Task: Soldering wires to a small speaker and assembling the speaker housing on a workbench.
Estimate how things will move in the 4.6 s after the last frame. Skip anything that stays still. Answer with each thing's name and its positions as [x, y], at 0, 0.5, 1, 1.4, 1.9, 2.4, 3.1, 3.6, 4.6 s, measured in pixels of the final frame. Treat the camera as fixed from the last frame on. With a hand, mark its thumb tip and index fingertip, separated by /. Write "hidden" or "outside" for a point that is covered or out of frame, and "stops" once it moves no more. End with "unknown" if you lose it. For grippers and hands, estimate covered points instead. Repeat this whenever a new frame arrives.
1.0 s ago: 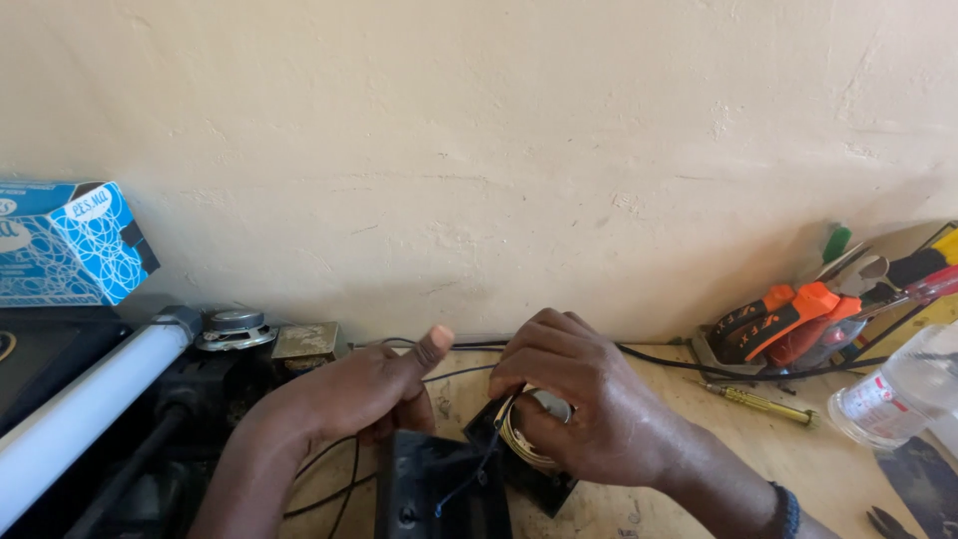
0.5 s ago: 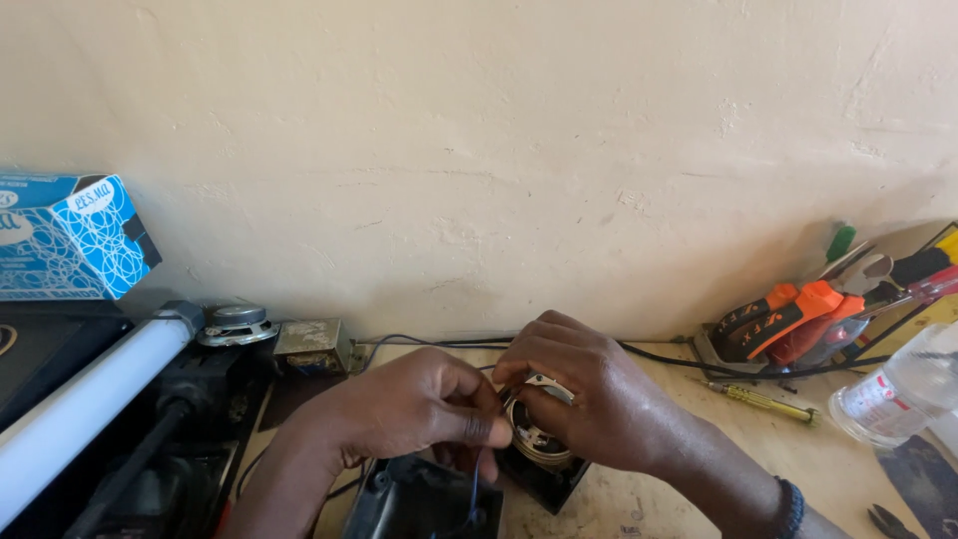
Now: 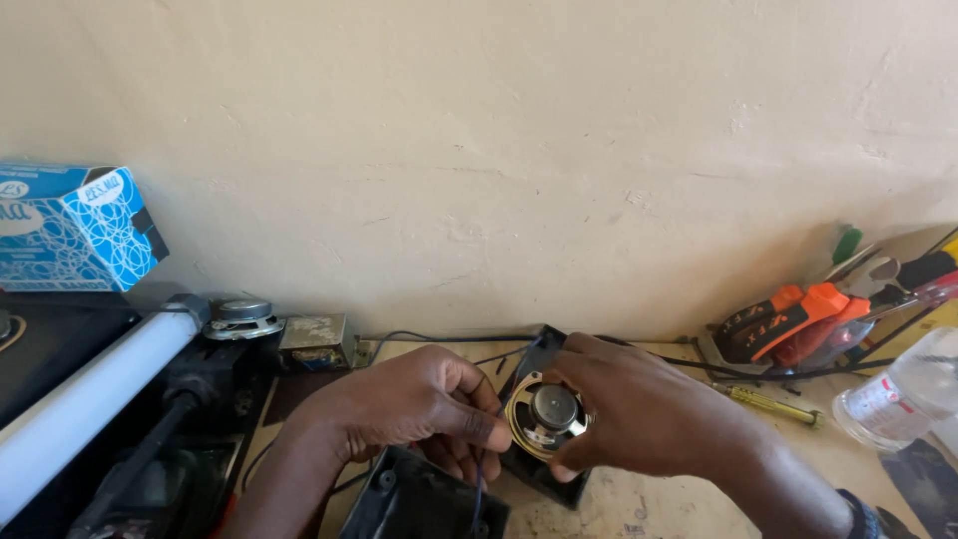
flat black speaker front panel: [545, 422] [537, 419] [544, 413] [544, 413] [548, 413] [536, 404] stops
thin blue speaker wire: [481, 473] [477, 485] [493, 489] [483, 461] [479, 456] [491, 478] [494, 493] stops
left hand: [513, 434]/[503, 440] [502, 451]/[492, 459] [518, 468]/[500, 469] [507, 424]/[499, 434] [497, 418]/[493, 425] [503, 446]/[494, 448] [513, 466]/[501, 464] [519, 477]/[500, 475] [515, 479]/[501, 472]
right hand: [560, 472]/[530, 378] [557, 436]/[525, 388] [564, 377]/[558, 370] [581, 377]/[578, 369] [587, 374]/[587, 372] [576, 370]/[581, 370] [572, 364]/[575, 372] [568, 355]/[571, 367] [574, 349]/[578, 362]

